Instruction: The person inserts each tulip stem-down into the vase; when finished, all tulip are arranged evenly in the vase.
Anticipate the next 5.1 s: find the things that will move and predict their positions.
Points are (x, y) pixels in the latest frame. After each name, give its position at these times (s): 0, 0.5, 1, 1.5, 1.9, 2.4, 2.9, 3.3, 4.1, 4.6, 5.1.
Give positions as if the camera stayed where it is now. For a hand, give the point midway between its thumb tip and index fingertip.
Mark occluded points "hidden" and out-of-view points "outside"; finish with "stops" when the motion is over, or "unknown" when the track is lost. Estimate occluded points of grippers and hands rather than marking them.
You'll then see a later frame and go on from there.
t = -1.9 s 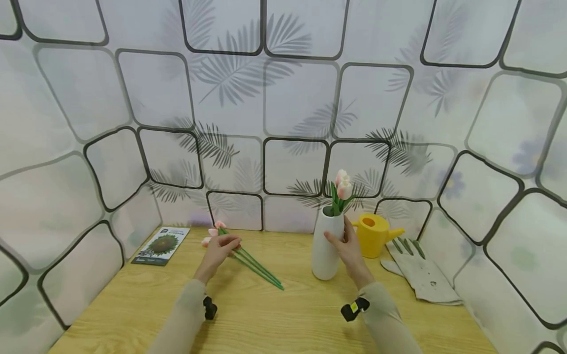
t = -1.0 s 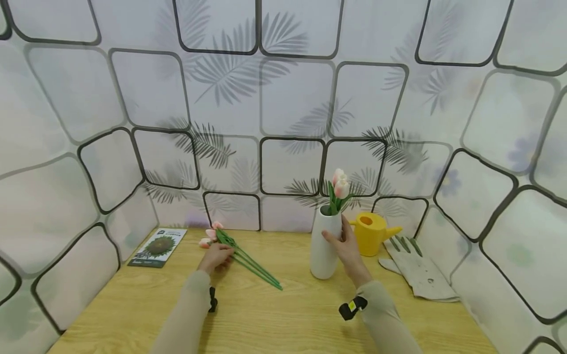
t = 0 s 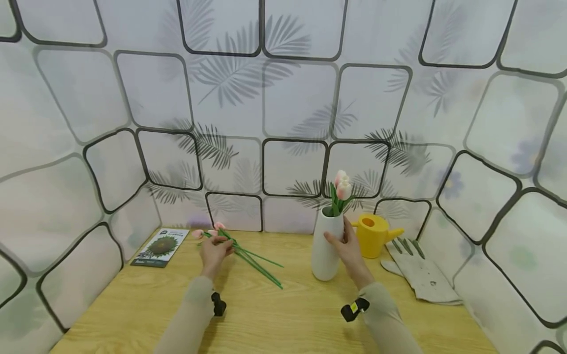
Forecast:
pink tulip with green stem: (236, 247) (238, 238) (244, 225) (253, 211) (258, 200) (265, 182) (276, 170) (291, 164) (318, 190) (330, 202) (332, 210)
left hand: (230, 239) (234, 230) (240, 216) (250, 203) (254, 192) (260, 174) (273, 162) (293, 164) (320, 189) (327, 203) (327, 204)

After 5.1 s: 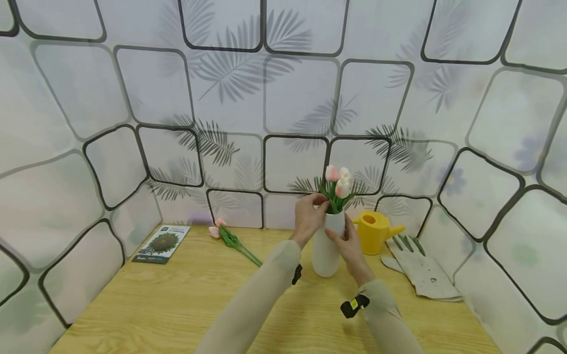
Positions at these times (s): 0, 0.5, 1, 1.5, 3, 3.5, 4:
left hand: (328, 200) (323, 204) (310, 213) (285, 227) (237, 247) stops

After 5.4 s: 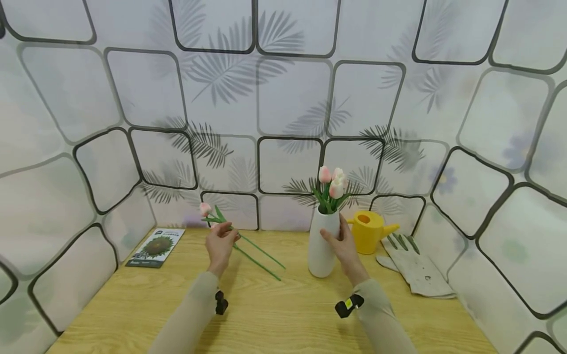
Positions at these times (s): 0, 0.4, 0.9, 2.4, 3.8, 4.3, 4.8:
pink tulip with green stem: (241, 236) (247, 223) (258, 203) (275, 171) (315, 193) (320, 196) (322, 200)
left hand: (236, 226) (242, 213) (252, 195) (276, 164) (315, 192) (320, 196) (318, 202)

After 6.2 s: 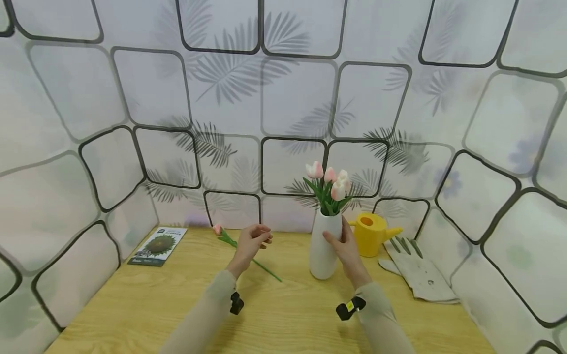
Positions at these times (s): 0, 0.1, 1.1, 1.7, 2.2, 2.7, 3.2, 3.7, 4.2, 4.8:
pink tulip with green stem: (254, 261) (254, 261) (254, 261) (247, 254) (246, 259) (240, 255) (241, 247) (244, 232) (244, 215) (253, 197)
left hand: (270, 231) (267, 233) (237, 245) (235, 245) (239, 249) (234, 244) (235, 235) (238, 221) (236, 205) (243, 189)

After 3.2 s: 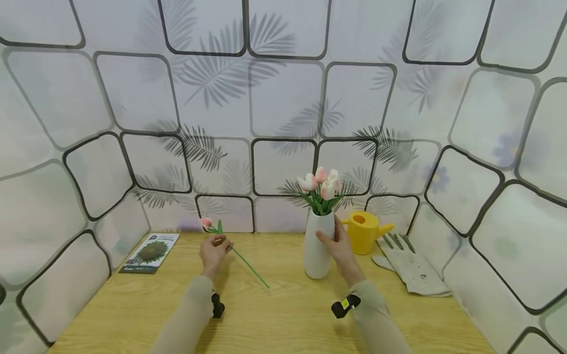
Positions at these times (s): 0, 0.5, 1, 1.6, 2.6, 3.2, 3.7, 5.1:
pink tulip with green stem: (234, 250) (236, 235) (235, 218) (243, 199) (257, 181) (274, 178) (291, 186) (319, 206)
left hand: (229, 238) (231, 224) (228, 208) (235, 192) (257, 172) (280, 173) (292, 182) (315, 209)

